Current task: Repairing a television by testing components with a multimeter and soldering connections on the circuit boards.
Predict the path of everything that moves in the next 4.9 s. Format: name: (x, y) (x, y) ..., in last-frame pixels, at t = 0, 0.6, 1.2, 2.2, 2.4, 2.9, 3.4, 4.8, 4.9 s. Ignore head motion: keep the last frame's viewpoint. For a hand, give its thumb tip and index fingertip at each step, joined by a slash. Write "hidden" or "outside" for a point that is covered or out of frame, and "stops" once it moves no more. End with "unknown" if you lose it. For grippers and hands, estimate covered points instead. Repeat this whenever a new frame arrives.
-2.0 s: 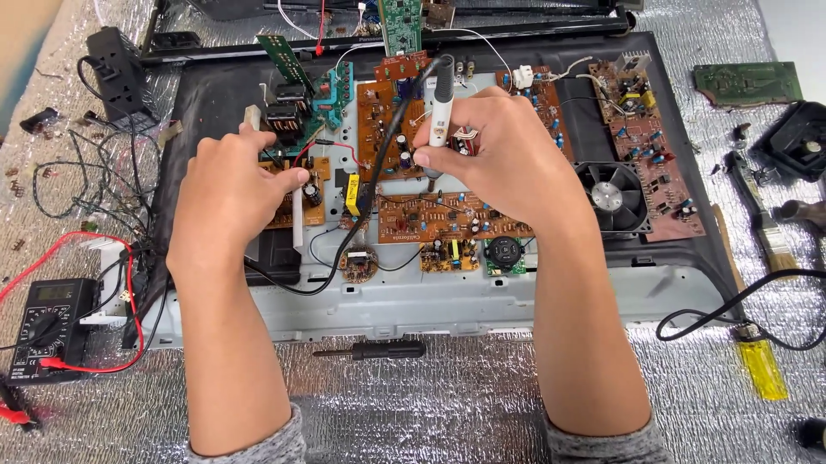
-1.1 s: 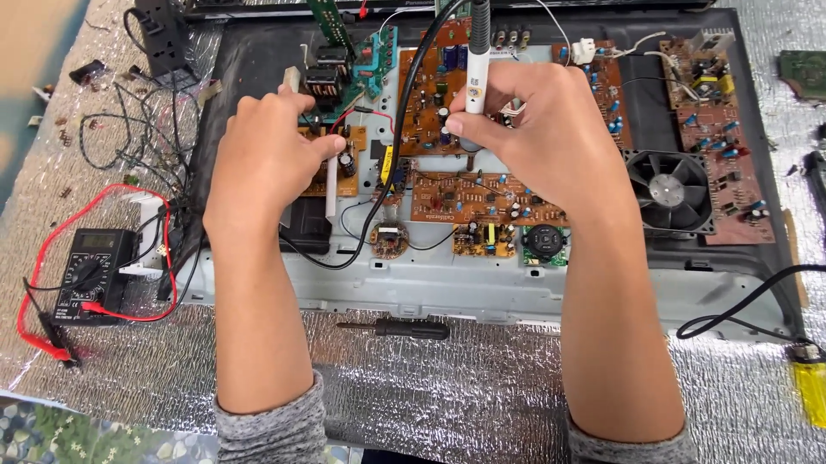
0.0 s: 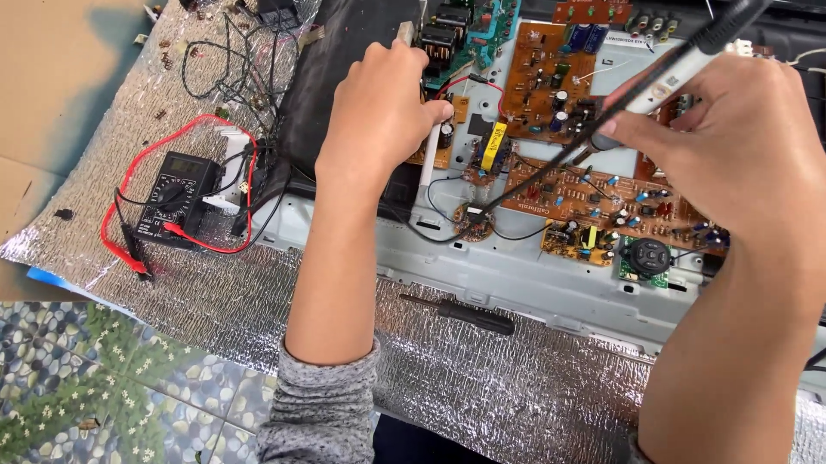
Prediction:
white soldering iron with black cord: (658, 88) (671, 72) (653, 76) (634, 75) (632, 82) (637, 83) (646, 88) (626, 82) (624, 86)
left hand: (446, 111)/(415, 89) (447, 110)/(420, 74) (450, 108)/(425, 60) (445, 108)/(420, 58) stops
right hand: (614, 122)/(620, 118) (604, 108)/(615, 110) (595, 108)/(600, 114) (589, 108)/(586, 113) (587, 113)/(588, 118) (589, 111)/(599, 139) (596, 114)/(589, 122) (580, 111)/(578, 114) (579, 114)/(618, 140)

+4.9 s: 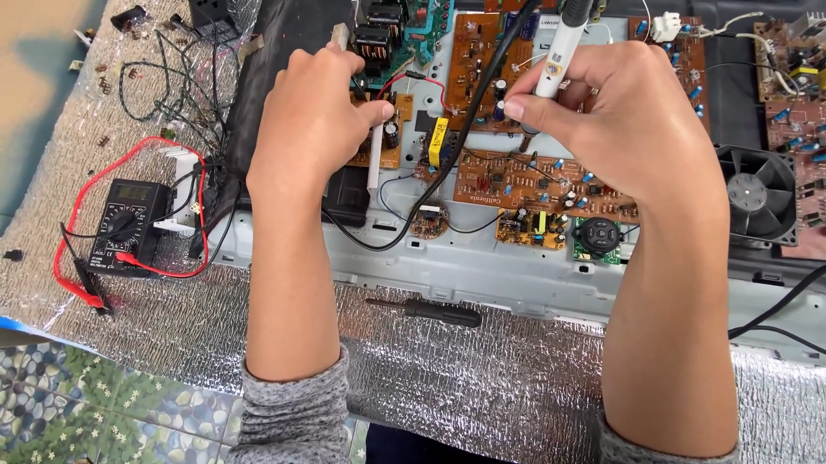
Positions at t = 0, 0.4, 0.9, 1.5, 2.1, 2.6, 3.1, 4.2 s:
white soldering iron with black cord: (555, 68) (560, 72) (567, 68) (570, 61) (556, 54) (552, 63) (550, 64) (534, 83)
right hand: (517, 100)/(557, 122) (514, 103)/(583, 150) (523, 90)/(557, 131) (527, 88)/(524, 100) (518, 84)/(521, 98) (515, 90)/(512, 100) (515, 91)/(506, 98) (504, 107)/(498, 115)

